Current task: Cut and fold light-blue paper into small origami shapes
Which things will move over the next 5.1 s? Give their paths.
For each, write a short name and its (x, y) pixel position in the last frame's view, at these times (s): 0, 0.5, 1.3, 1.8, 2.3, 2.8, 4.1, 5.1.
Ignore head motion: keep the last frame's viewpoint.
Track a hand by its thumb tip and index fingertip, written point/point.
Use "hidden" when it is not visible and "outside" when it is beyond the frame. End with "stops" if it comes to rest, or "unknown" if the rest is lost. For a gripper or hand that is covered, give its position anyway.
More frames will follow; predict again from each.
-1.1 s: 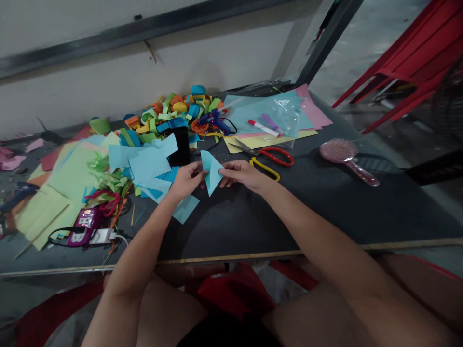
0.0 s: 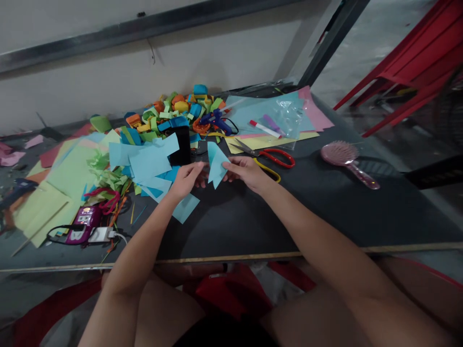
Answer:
light-blue folded paper triangle: (216, 165) (220, 159) (221, 161) (222, 155) (222, 156) (222, 156) (211, 170) (205, 182)
left hand: (205, 162)/(211, 170) (214, 176)/(215, 176) (210, 169)/(210, 174) (209, 168)/(209, 174) (211, 169)/(209, 177) (213, 174)/(211, 179) (214, 173)/(210, 167) (202, 159)/(204, 162)
right hand: (221, 165)/(220, 167) (225, 161)/(222, 164) (223, 165)/(222, 161) (225, 160)/(223, 161) (225, 161)/(222, 162) (224, 162)/(222, 162) (216, 172)/(218, 175) (208, 182)/(212, 189)

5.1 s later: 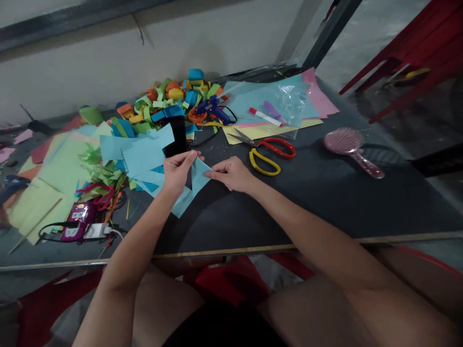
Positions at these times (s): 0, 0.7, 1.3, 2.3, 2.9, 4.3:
light-blue folded paper triangle: (200, 175) (202, 175) (203, 175) (199, 178) (208, 154) (213, 157)
left hand: (196, 151)/(199, 155) (201, 155)/(202, 149) (208, 160)/(189, 175) (202, 155)/(201, 162) (209, 169)/(202, 181) (202, 153)/(196, 161)
right hand: (203, 175)/(208, 182) (206, 174)/(210, 179) (204, 171)/(210, 181) (203, 178)/(207, 182) (212, 157)/(214, 162) (217, 149)/(217, 161)

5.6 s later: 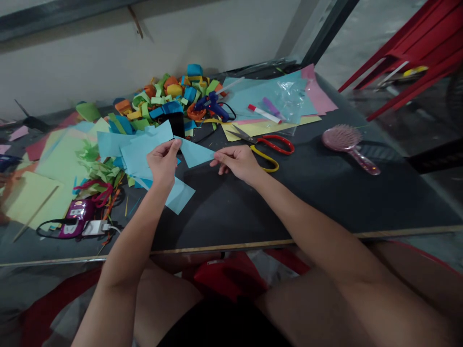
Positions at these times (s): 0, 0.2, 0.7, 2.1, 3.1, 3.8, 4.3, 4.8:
light-blue folded paper triangle: (193, 153) (192, 154) (194, 148) (210, 151) (211, 168) (207, 160) (195, 157) (200, 156)
left hand: (180, 137)/(179, 144) (178, 136)/(177, 143) (204, 156)/(198, 168) (204, 155)/(201, 153) (205, 166)/(210, 166) (203, 157)/(203, 157) (189, 144)/(191, 151) (200, 153)/(198, 151)
right hand: (211, 154)/(210, 160) (210, 157)/(210, 164) (213, 153)/(213, 160) (216, 148)/(215, 151) (214, 158)/(213, 162) (225, 155)/(227, 157) (210, 153)/(208, 150) (212, 151)/(213, 157)

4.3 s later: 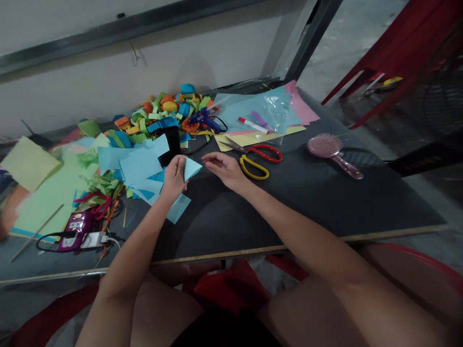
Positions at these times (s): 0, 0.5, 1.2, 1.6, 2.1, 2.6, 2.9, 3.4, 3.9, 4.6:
light-blue folded paper triangle: (190, 169) (195, 167) (202, 166) (203, 169) (206, 171) (209, 172) (207, 166) (201, 159) (201, 158) (203, 155)
left hand: (184, 157)/(187, 163) (194, 165)/(194, 162) (197, 169)/(197, 168) (197, 167)/(198, 165) (202, 175)/(206, 173) (204, 176)/(207, 176) (196, 172)/(199, 171) (193, 173)/(199, 170) (204, 182)/(210, 179) (185, 157)/(184, 159)
right hand: (204, 164)/(202, 161) (205, 163)/(207, 168) (209, 165)/(207, 164) (212, 166)/(210, 169) (211, 171)/(209, 173) (213, 171)/(214, 174) (222, 164)/(223, 166) (224, 157)/(223, 157) (208, 158)/(213, 169) (214, 153)/(218, 164)

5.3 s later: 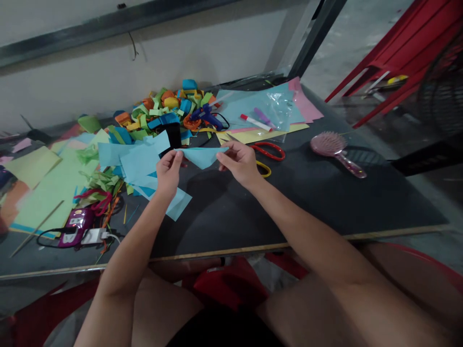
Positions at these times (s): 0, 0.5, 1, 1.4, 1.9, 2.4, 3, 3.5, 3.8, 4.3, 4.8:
light-blue folded paper triangle: (202, 156) (179, 170) (186, 177) (186, 181) (189, 182) (187, 184) (192, 185) stops
scissors with red and yellow handles: (254, 151) (250, 152) (230, 156) (208, 165) stops
left hand: (181, 150)/(183, 158) (168, 148)/(173, 153) (179, 151)/(184, 159) (180, 152)/(185, 160) (184, 155)/(185, 164) (185, 156)/(189, 164) (187, 157)/(191, 164) (183, 155)/(188, 161) stops
right hand: (215, 155)/(219, 153) (250, 164)/(255, 154) (236, 166)/(239, 161) (196, 177)/(211, 174) (195, 179)/(208, 174) (206, 180)/(211, 170) stops

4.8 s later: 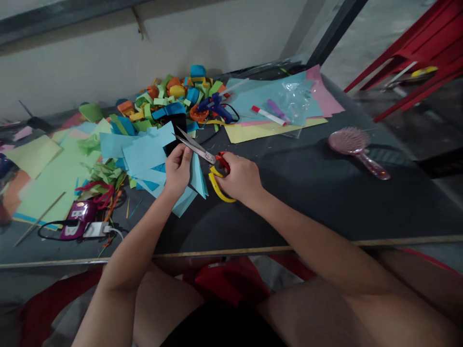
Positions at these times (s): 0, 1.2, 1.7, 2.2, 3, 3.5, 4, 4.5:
light-blue folded paper triangle: (198, 176) (194, 167) (192, 165) (212, 151) (208, 154) (210, 151) (214, 158) (201, 149)
scissors with red and yellow handles: (215, 162) (254, 145) stops
left hand: (190, 148)/(194, 154) (185, 145)/(190, 150) (181, 140)/(185, 150) (204, 166)/(208, 148) (212, 168)/(220, 163) (200, 164)/(211, 155) (217, 176)/(214, 152) (187, 142)/(185, 162)
right hand: (213, 173)/(218, 167) (199, 188)/(206, 195) (202, 182)/(207, 191) (229, 154)/(236, 159) (222, 162)/(221, 167) (232, 150)/(232, 150) (218, 158)/(214, 148) (216, 159)/(215, 147)

